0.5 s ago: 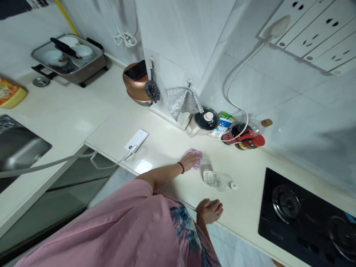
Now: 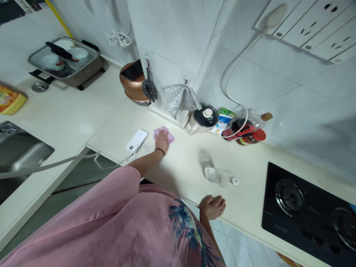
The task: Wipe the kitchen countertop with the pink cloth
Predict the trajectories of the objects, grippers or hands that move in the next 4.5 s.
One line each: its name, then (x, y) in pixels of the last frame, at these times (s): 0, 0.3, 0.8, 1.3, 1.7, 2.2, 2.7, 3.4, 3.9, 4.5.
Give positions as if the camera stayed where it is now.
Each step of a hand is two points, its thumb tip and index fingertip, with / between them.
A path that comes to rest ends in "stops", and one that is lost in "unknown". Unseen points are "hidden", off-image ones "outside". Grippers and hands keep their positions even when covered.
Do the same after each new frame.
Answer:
pink cloth: (164, 136) (194, 177) (153, 146) (168, 165) (145, 162) (196, 184) (159, 129) (209, 146) (217, 155) (187, 165)
left hand: (165, 140)/(167, 133) (194, 183)/(200, 181) (154, 150)/(157, 142) (170, 170)/(175, 165) (147, 167)/(151, 158) (196, 191)/(202, 190) (163, 132)/(163, 124) (212, 151)/(216, 146) (217, 161)/(223, 159) (188, 173)/(195, 168)

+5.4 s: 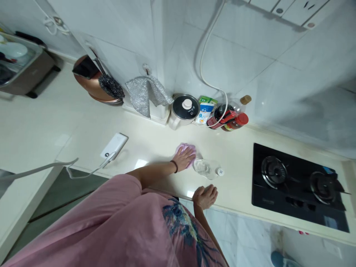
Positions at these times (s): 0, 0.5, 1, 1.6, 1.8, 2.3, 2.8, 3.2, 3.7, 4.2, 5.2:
pink cloth: (186, 154) (181, 151) (137, 126) (163, 160) (141, 145) (127, 163) (160, 167) (136, 170) (189, 183) (140, 144) (131, 158)
left hand: (189, 163)/(195, 156) (184, 158)/(189, 152) (151, 133)/(149, 126) (167, 166)/(172, 158) (147, 149)/(148, 139) (132, 167)/(133, 156) (162, 174)/(168, 167) (140, 177)/(145, 167) (189, 191)/(196, 189) (145, 147)/(146, 138) (138, 158)/(136, 149)
right hand: (204, 188)/(212, 185) (204, 188)/(213, 185) (204, 188)/(213, 185) (204, 188)/(213, 185) (204, 188)/(213, 185) (204, 188)/(213, 185) (204, 188)/(213, 185) (204, 188)/(213, 185) (204, 188)/(213, 185) (204, 188)/(213, 185) (202, 165)/(217, 162)

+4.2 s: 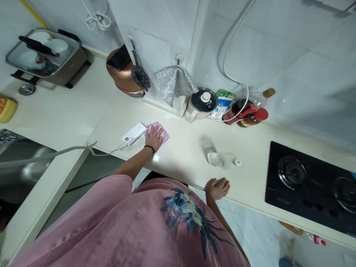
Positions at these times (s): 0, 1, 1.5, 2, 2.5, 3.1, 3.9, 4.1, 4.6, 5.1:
pink cloth: (157, 134) (149, 146) (150, 146) (150, 146) (200, 163) (160, 127) (206, 172) (195, 165) (158, 128) (142, 154)
clear plastic water bottle: (224, 159) (223, 159) (197, 163) (218, 164) (228, 168) (240, 172) stops
left hand: (162, 138)/(162, 129) (155, 147)/(154, 138) (155, 148)/(153, 140) (156, 148)/(154, 140) (202, 170)/(208, 165) (168, 128)/(164, 121) (208, 180)/(215, 175) (197, 173)/(203, 168) (164, 132)/(163, 124) (146, 161)/(152, 154)
right hand: (217, 180)/(225, 178) (216, 157)/(231, 156) (203, 170)/(205, 157) (214, 168)/(225, 159) unknown

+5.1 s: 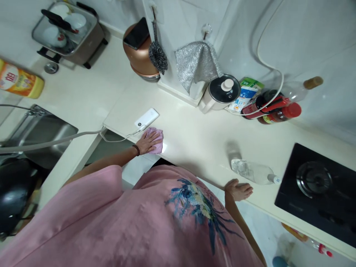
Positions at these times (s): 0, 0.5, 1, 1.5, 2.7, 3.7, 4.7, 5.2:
pink cloth: (153, 140) (212, 170) (180, 120) (198, 148) (223, 142) (229, 145) stops
white power bank with cable: (146, 119) (146, 119) (146, 119) (146, 119) (146, 119) (158, 119) (204, 141) (196, 140)
left hand: (156, 148)/(162, 141) (208, 178)/(215, 178) (186, 125)/(187, 117) (200, 154)/(205, 148) (225, 150)/(231, 144) (162, 124)/(153, 113) (202, 151)/(200, 138) (192, 150)/(189, 138)
right hand: (238, 181)/(249, 183) (238, 180)/(249, 183) (238, 181)/(249, 183) (238, 180)/(248, 181) (238, 181)/(248, 182) (237, 181)/(248, 184) (238, 177)/(254, 177) (258, 176)/(262, 168)

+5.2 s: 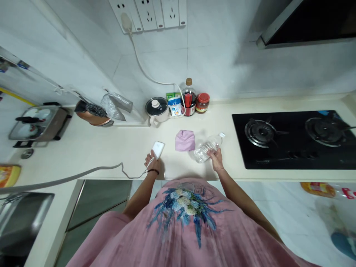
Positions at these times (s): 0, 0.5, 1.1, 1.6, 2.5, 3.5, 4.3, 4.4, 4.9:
pink cloth: (185, 141) (185, 141) (185, 141) (187, 142) (178, 129) (219, 117) (201, 128) (193, 127) (213, 139)
clear plastic water bottle: (206, 149) (202, 165) (241, 156) (274, 158) stops
left hand: (157, 160)/(151, 152) (155, 160)/(151, 151) (177, 156)/(177, 148) (190, 144)/(188, 137) (184, 129)/(180, 123) (225, 120)/(225, 114) (207, 130)/(206, 123) (199, 129)/(196, 122) (221, 143)/(219, 134)
right hand: (206, 153)/(212, 146) (206, 159)/(204, 165) (237, 158)/(248, 152) (263, 158)/(284, 160) (234, 165)/(236, 159) (233, 165)/(237, 159) (235, 165)/(239, 159) stops

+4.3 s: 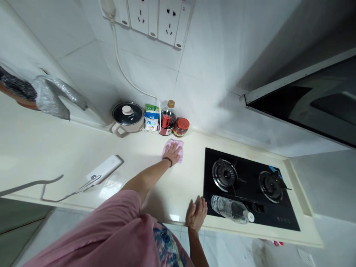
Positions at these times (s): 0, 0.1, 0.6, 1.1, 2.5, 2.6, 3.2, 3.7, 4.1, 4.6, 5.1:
pink cloth: (174, 151) (165, 148) (182, 167) (170, 160) (155, 198) (163, 201) (195, 176) (186, 159) (173, 196) (163, 149) (140, 144)
left hand: (179, 156)/(180, 148) (171, 152)/(170, 143) (188, 174)/(189, 164) (175, 167)/(176, 158) (153, 213)/(161, 205) (161, 217)/(169, 210) (199, 185)/(203, 176) (191, 166)/(193, 157) (176, 209)/(181, 197) (168, 155)/(169, 146) (152, 149)/(150, 144)
right hand: (195, 205)/(200, 197) (195, 206)/(201, 198) (195, 206)/(201, 198) (195, 205)/(201, 198) (196, 208)/(203, 200) (199, 210)/(206, 202) (198, 212)/(199, 204) (191, 208)/(194, 199) stops

